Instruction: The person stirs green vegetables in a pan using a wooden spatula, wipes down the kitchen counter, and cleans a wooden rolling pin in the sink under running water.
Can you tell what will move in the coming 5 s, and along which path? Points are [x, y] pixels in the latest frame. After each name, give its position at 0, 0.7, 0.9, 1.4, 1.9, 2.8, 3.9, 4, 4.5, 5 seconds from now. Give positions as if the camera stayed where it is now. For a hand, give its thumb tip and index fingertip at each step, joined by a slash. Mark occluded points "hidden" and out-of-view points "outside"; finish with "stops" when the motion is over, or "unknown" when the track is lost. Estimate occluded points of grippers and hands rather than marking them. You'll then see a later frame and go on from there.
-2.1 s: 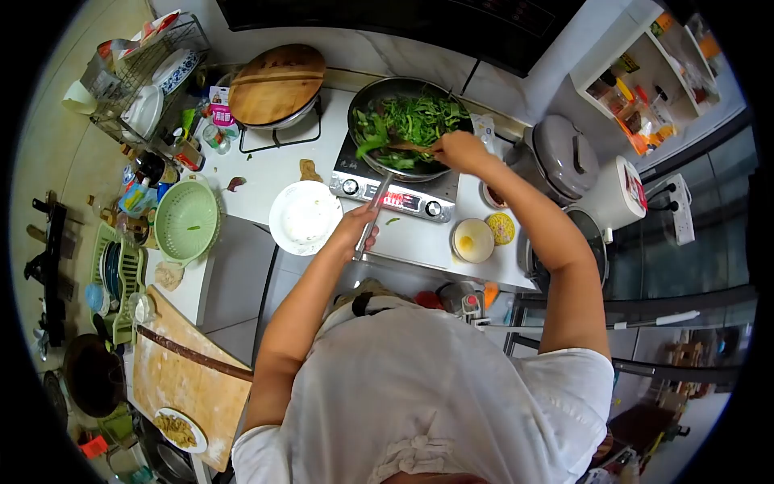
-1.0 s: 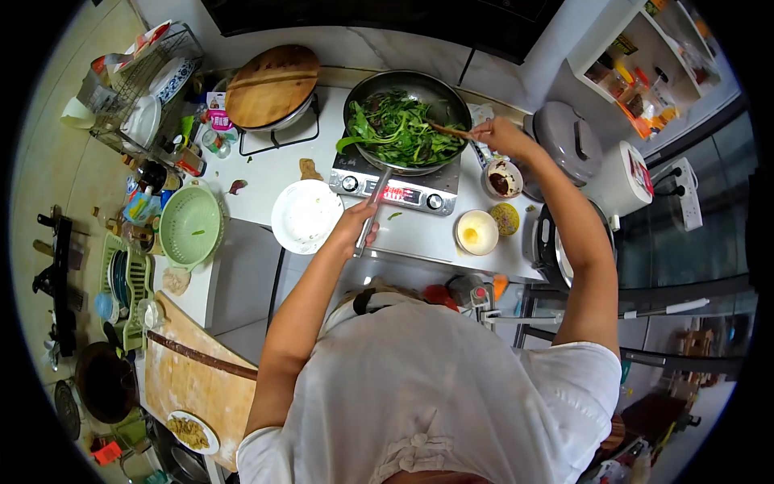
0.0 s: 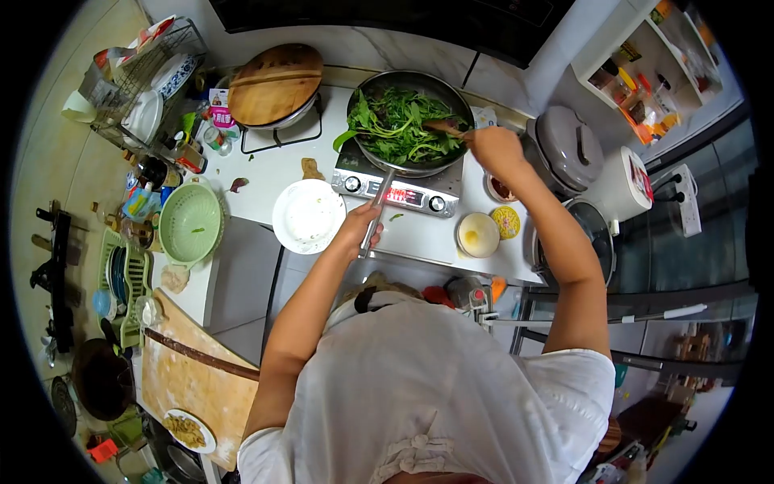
wooden spatula: [450, 128] [434, 149] [440, 150] [440, 96] [445, 132] [432, 139] [421, 151] [420, 147] [392, 132] [445, 113]
right hand: [477, 144]/[478, 144] [448, 172]/[448, 173] [464, 162]/[466, 160] [452, 99]/[447, 99] [470, 139]/[461, 132] [468, 149]/[464, 149] [446, 173]/[446, 173] [442, 172]/[442, 172] [425, 148]/[426, 152] [467, 137]/[465, 131]

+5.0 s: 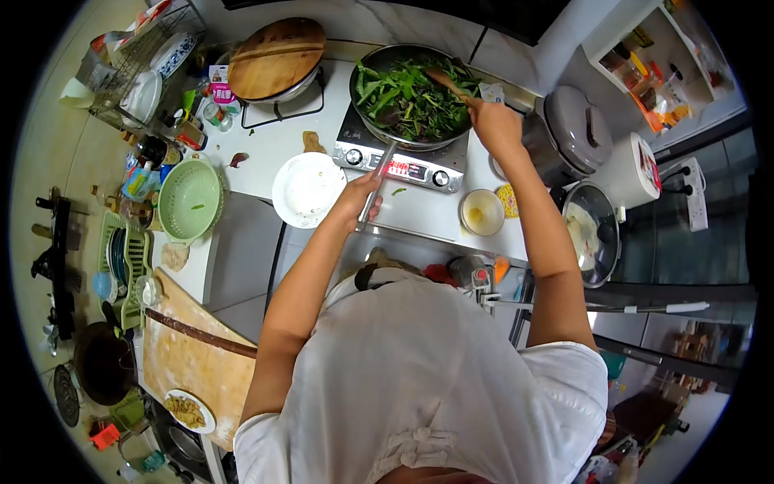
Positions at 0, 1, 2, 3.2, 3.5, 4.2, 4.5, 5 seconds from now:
wooden spatula: [450, 85] [461, 105] [420, 115] [408, 120] [447, 110] [443, 116] [429, 118] [462, 102]
right hand: [472, 110]/[471, 104] [470, 119]/[473, 123] [436, 136]/[436, 132] [436, 145]/[435, 140] [472, 137]/[470, 130] [464, 131]/[463, 133] [454, 136]/[455, 137] [479, 119]/[482, 121]

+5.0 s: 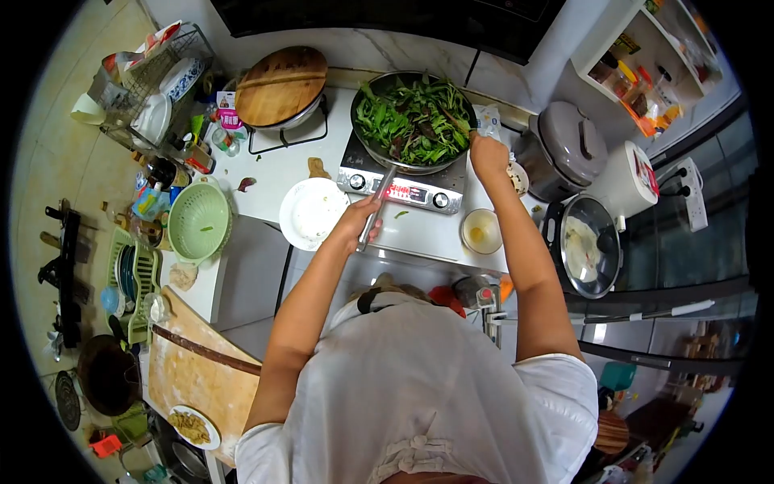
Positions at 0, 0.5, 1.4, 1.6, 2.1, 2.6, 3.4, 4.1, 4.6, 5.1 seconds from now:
wooden spatula: [457, 125] [445, 136] [452, 135] [458, 129] [441, 146] [440, 109] [441, 147] [450, 120] [438, 123] [390, 123]
right hand: [474, 141]/[477, 142] [458, 149]/[462, 152] [472, 152]/[472, 151] [489, 142]/[492, 144] [463, 150]/[465, 153] [460, 117]/[463, 120] [472, 162]/[471, 158] [469, 134]/[469, 134] [460, 145]/[463, 144] [403, 140]/[402, 138]

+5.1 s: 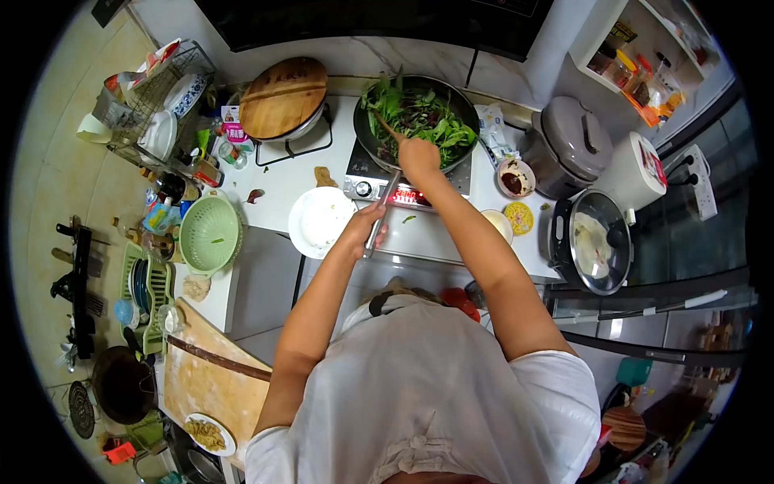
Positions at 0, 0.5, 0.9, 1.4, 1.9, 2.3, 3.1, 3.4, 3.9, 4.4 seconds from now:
wooden spatula: [391, 129] [445, 127] [432, 123] [408, 103] [467, 120] [468, 142] [471, 108] [470, 111] [456, 114] [456, 146]
leafy green vegetables: [418, 120] [419, 123] [414, 123] [420, 128] [427, 128] [424, 128] [410, 127] stops
right hand: [404, 145]/[403, 144] [470, 147]/[459, 134] [463, 154]/[452, 137] [420, 112]/[423, 116] [487, 127]/[481, 125] [490, 157]/[493, 153] [511, 115]/[510, 119] [492, 114]/[495, 120] [478, 117]/[474, 116] [487, 156]/[481, 148]

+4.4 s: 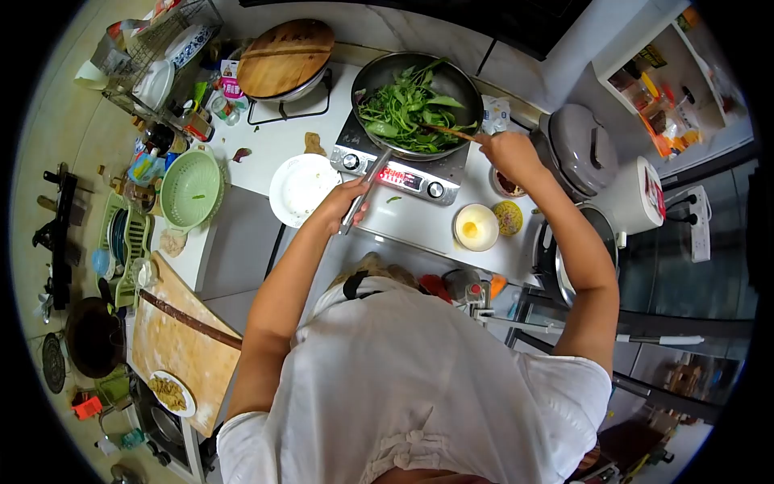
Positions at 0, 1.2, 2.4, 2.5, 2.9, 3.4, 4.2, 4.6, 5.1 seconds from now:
wooden spatula: [455, 133] [478, 95] [432, 127] [429, 133] [426, 131] [435, 125] [440, 144] [445, 136] [439, 100]
right hand: [486, 149]/[481, 140] [501, 103]/[502, 105] [474, 137]/[466, 131] [474, 145]/[467, 141] [451, 142]/[454, 144] [467, 140]/[469, 140] [464, 156]/[463, 155] [470, 144]/[471, 147] [460, 113]/[460, 115]

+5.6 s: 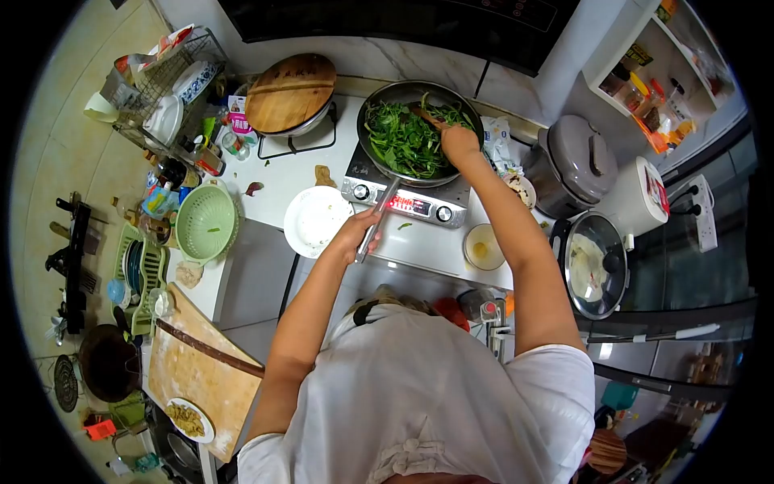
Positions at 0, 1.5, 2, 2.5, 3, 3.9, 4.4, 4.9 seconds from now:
wooden spatula: [431, 119] [445, 163] [447, 156] [458, 170] stops
left hand: [378, 216]/[384, 217] [335, 225]/[347, 229] [320, 283]/[326, 283] [307, 336]/[310, 338] [320, 378]/[323, 378] [346, 380]/[344, 378] [408, 385]/[401, 380] [398, 424]/[389, 422]
right hand: [447, 134]/[448, 133] [472, 181]/[472, 183] [464, 179]/[469, 166] [487, 260]/[492, 257] [444, 344]/[448, 337] [489, 374]/[491, 366] [541, 359]/[542, 350] [522, 357]/[517, 352]

